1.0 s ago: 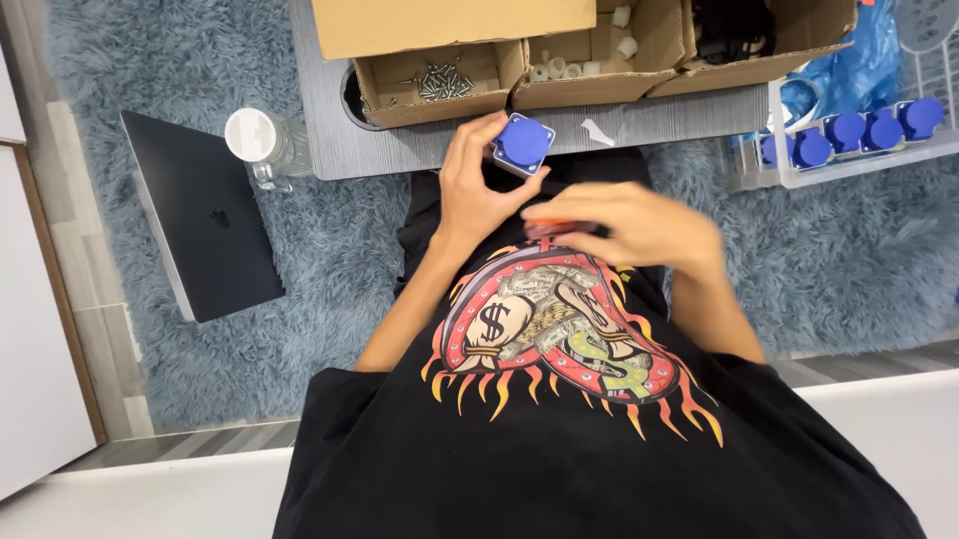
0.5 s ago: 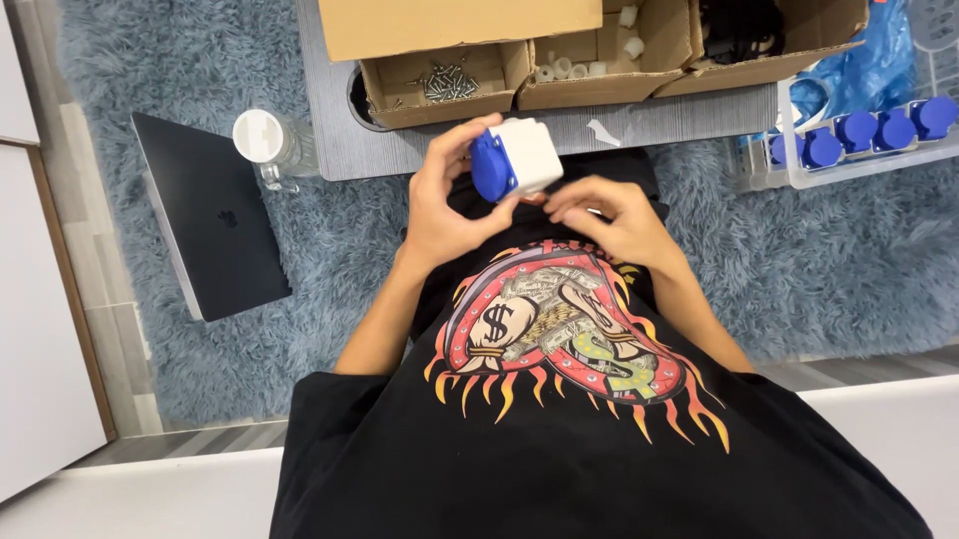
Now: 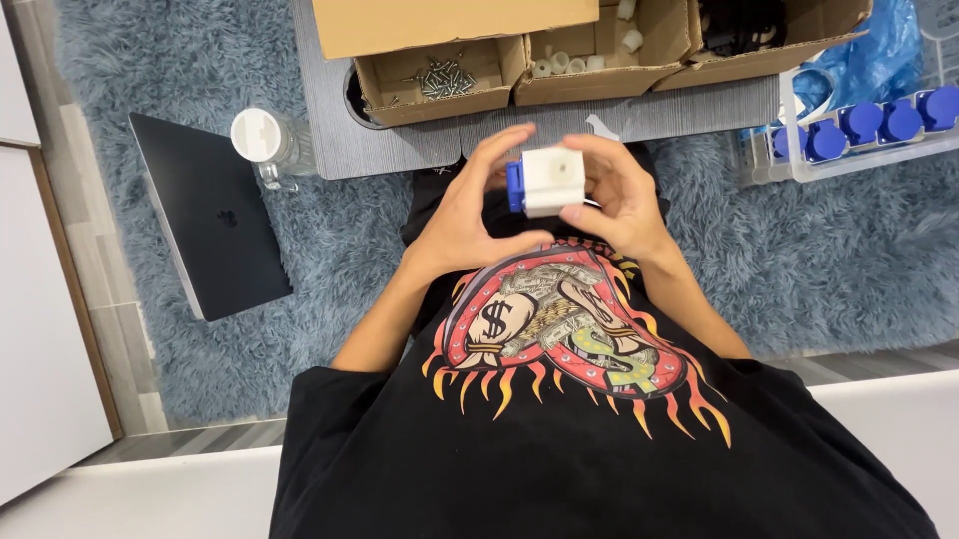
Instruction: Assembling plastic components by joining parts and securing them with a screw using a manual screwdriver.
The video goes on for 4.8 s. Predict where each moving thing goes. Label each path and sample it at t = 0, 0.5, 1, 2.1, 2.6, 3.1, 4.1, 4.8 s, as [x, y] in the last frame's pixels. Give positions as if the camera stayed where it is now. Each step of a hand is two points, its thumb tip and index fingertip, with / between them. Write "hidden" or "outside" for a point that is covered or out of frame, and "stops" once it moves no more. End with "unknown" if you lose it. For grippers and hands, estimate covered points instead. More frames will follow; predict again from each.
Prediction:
left hand: [549, 232]/[528, 134] [545, 229]/[532, 153] [526, 208]/[518, 142] [531, 219]/[518, 134] [527, 207]/[518, 132] [540, 233]/[531, 158] [542, 243]/[520, 138] [539, 228]/[524, 150]
right hand: [561, 208]/[568, 138] [578, 211]/[566, 121] [543, 218]/[554, 148] [558, 212]/[560, 122] [536, 221]/[545, 176] [557, 188]/[553, 137] [558, 210]/[566, 144] [559, 196]/[555, 139]

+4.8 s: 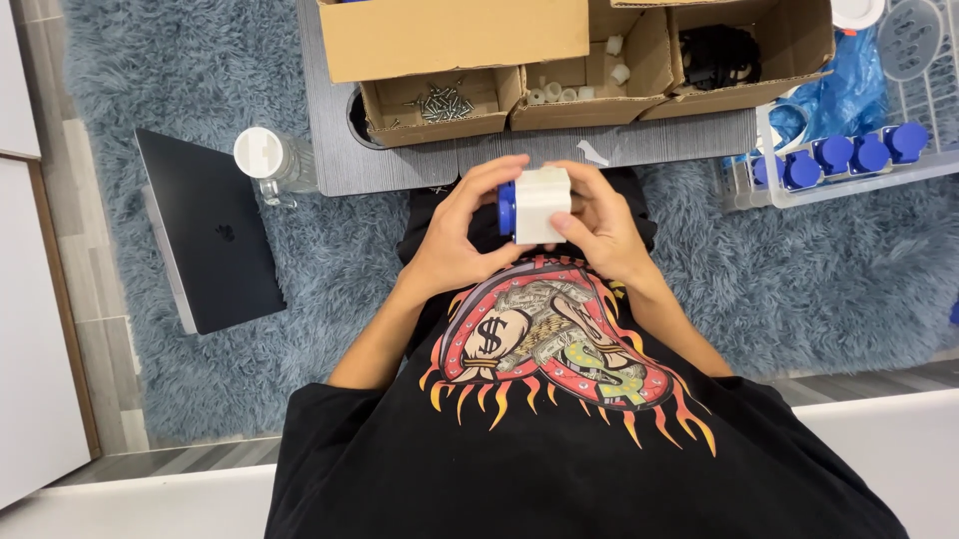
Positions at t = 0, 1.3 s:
right hand: [555, 215]/[551, 161] [548, 256]/[549, 196]

